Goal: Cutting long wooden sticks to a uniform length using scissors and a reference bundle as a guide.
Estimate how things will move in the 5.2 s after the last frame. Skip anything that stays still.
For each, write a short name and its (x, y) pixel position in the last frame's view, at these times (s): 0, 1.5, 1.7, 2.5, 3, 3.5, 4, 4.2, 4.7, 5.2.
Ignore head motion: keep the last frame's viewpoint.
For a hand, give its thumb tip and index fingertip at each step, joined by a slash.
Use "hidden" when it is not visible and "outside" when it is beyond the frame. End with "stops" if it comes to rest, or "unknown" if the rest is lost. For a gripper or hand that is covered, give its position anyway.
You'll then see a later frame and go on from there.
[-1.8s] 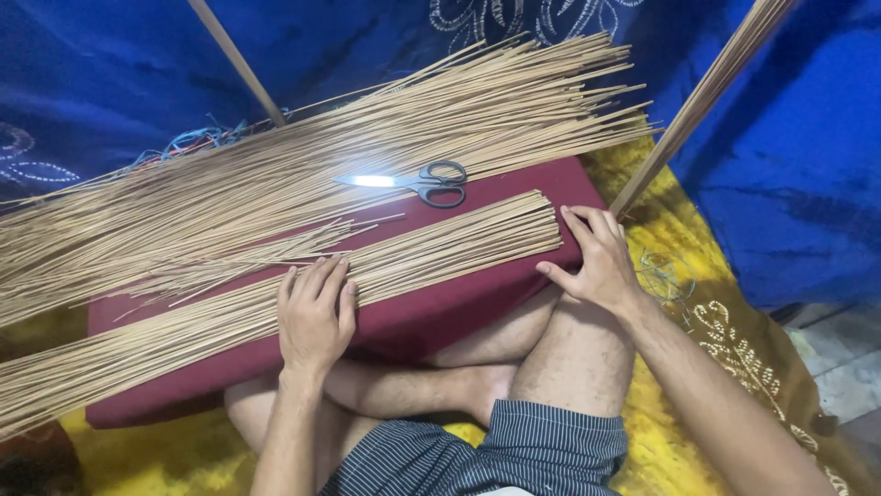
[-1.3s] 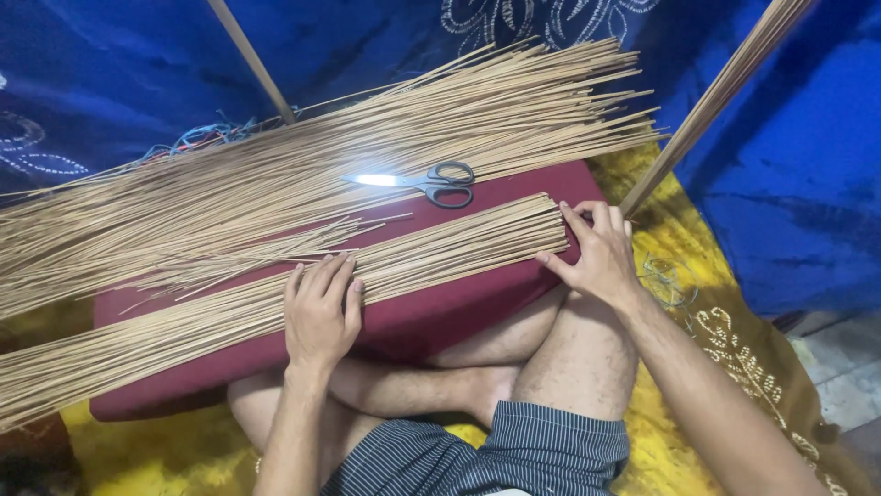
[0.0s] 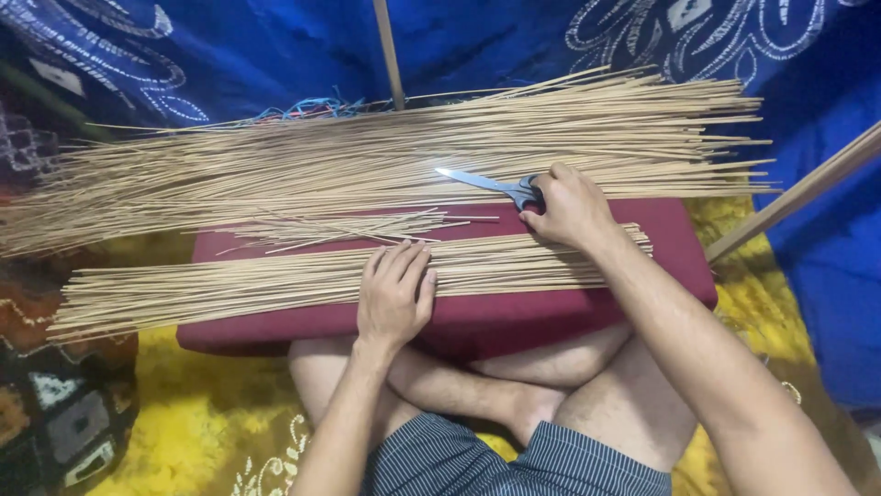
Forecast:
black-handled scissors: (507, 189) (546, 207) stops
pair of long thin wooden sticks: hidden hidden hidden (418, 157) (413, 157) (423, 186) (425, 247) (392, 264) (339, 265) (349, 253)
left hand: (435, 271)/(430, 247) (430, 227)/(429, 211) (425, 207)/(424, 195) (383, 160)/(383, 158) (377, 152)/(377, 163) (396, 196)/(410, 195) (399, 257)/(412, 251) (460, 263)/(474, 260) (451, 265)/(459, 261) (468, 247)/(475, 247)
right hand: (529, 219)/(538, 190) (526, 167)/(528, 161) (508, 160)/(509, 156) (492, 157)/(495, 153) (485, 161)/(490, 152) (474, 191)/(471, 189) (530, 237)/(532, 234) (494, 267)/(501, 267) (542, 257)/(545, 251) (640, 237)/(633, 230)

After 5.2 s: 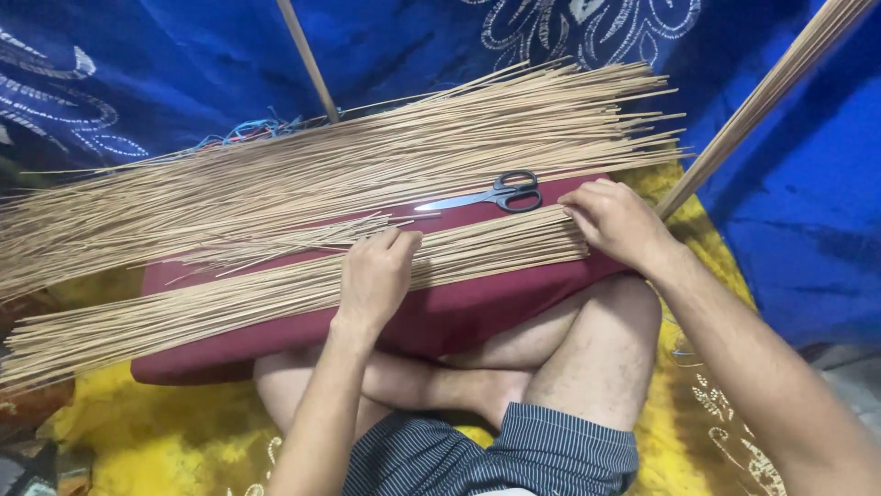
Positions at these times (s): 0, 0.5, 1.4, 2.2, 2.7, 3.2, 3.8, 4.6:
pair of long thin wooden sticks: (296, 263) (305, 266) (297, 267) (308, 271) (311, 293) (313, 301) (333, 289) (439, 260)
left hand: (412, 243)/(418, 242) (419, 255)/(420, 247) (414, 259)/(419, 246) (397, 254)/(413, 247) (412, 262)/(425, 261) (409, 270)/(414, 280) (423, 273)/(425, 268) (402, 267)/(402, 263)
right hand: (572, 213)/(565, 207) (577, 220)/(576, 217) (578, 222)/(576, 213) (574, 215)/(572, 200) (586, 207)/(599, 178) (594, 215)/(604, 184) (500, 266)/(495, 267) (510, 266)/(502, 264)

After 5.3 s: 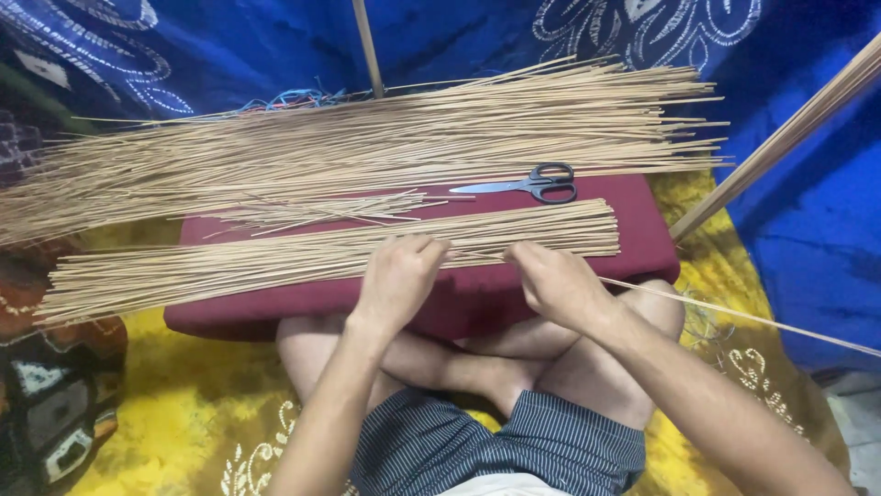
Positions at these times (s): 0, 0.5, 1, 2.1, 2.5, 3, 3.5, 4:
black-handled scissors: (523, 185) (523, 185) (523, 185) (526, 188) (531, 188) (473, 185) (427, 223) (416, 225)
pair of long thin wooden sticks: (502, 251) (573, 298) (603, 280) (411, 246) (403, 248) (423, 253) stops
left hand: (439, 253)/(447, 250) (440, 254)/(443, 259) (364, 221)/(359, 197) (386, 230)/(396, 216) (388, 235)/(399, 220) (393, 234)/(404, 219) (398, 237)/(413, 231) (399, 237)/(418, 235)
right hand: (527, 272)/(516, 266) (501, 281)/(484, 265) (531, 262)/(516, 260) (549, 191)/(547, 184) (564, 198)/(560, 183) (491, 222)/(513, 200) (454, 240)/(475, 217) (445, 237)/(463, 212)

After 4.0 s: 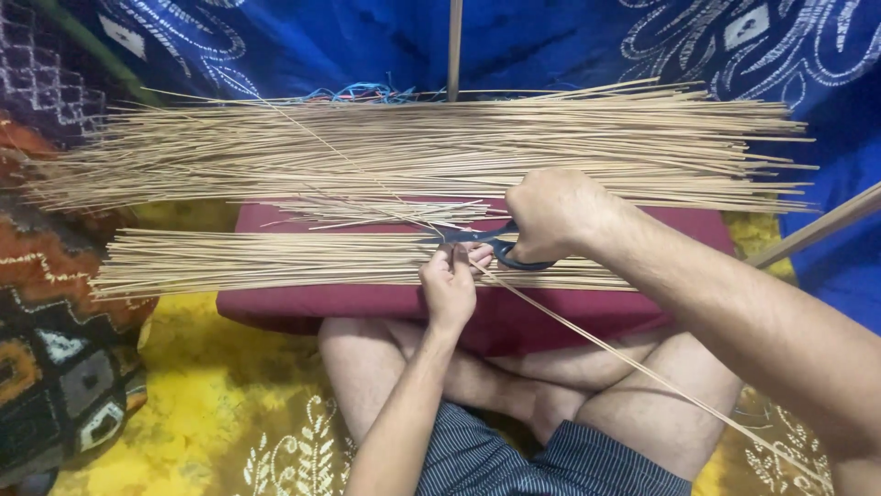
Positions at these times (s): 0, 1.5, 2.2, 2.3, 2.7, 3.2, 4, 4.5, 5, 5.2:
black-handled scissors: (482, 238) (546, 192) (553, 189) stops
pair of long thin wooden sticks: (482, 269) (586, 345) (585, 344) (588, 345) (648, 304) (695, 287) (540, 260) (363, 246) (342, 249) (312, 223)
short thin stick offcut: hidden (348, 280) (348, 280) (348, 280) (348, 280) (348, 280) (348, 280) (348, 280) (348, 280) (327, 265)
left hand: (458, 247)/(478, 247) (460, 250)/(473, 234) (449, 249)/(459, 233) (445, 246)/(456, 229) (352, 229)/(359, 211) (524, 277)/(529, 256) (521, 275)/(529, 268) (415, 254)/(422, 250) (356, 268)/(336, 263) (349, 285)/(322, 284)
right hand: (516, 256)/(535, 230) (563, 221)/(579, 201) (579, 214)/(582, 195) (558, 226)/(556, 215) (569, 282)/(561, 293) (557, 279)/(541, 273) (564, 274)/(565, 276) (654, 259)/(650, 259) (630, 258)/(607, 251) (624, 257)/(608, 243)

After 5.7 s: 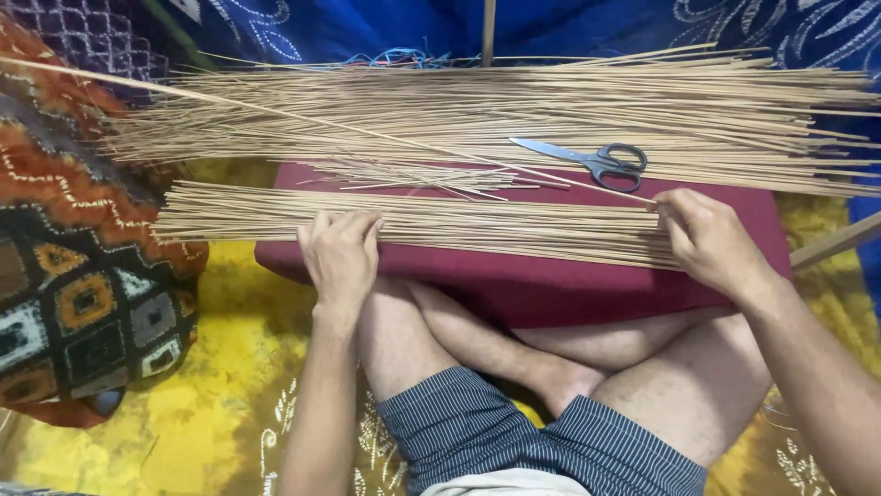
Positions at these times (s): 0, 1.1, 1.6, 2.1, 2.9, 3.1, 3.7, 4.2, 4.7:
pair of long thin wooden sticks: (337, 128) (395, 176) (405, 198) (419, 206) (417, 211) (417, 212) hidden hidden hidden
left hand: (379, 221)/(378, 213) (491, 218)/(500, 198) (518, 202)/(521, 199) (540, 215)/(543, 213) (531, 224)/(531, 219) (531, 225)/(530, 220) (532, 227)/(533, 216) (433, 200)/(435, 190) (407, 191)/(411, 169)
right hand: (672, 219)/(655, 203) (679, 233)/(667, 218) (710, 226)/(698, 221) (739, 230)/(733, 212) (719, 239)/(726, 227) (718, 240)/(723, 229) (680, 273)/(733, 233) (596, 217)/(601, 189) (457, 193)/(463, 176)

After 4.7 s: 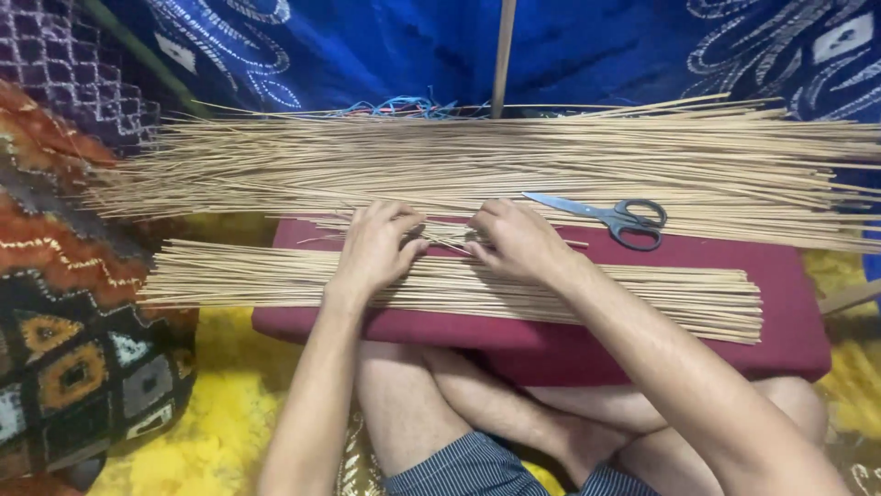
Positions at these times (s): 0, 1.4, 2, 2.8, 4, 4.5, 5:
long thin wooden sticks: hidden hidden (488, 159) (503, 199) (443, 259) (423, 271) (424, 276)
left hand: (421, 247)/(425, 224) (447, 164)/(450, 153) (461, 167)/(457, 162) (458, 207)/(465, 208) (575, 273)/(581, 274) (551, 276)/(556, 275) (547, 291)/(552, 272)
right hand: (474, 250)/(479, 232) (524, 160)/(523, 154) (519, 166)/(522, 165) (603, 210)/(601, 209) (645, 283)/(641, 272) (746, 289)/(744, 281) (741, 297)/(740, 291)

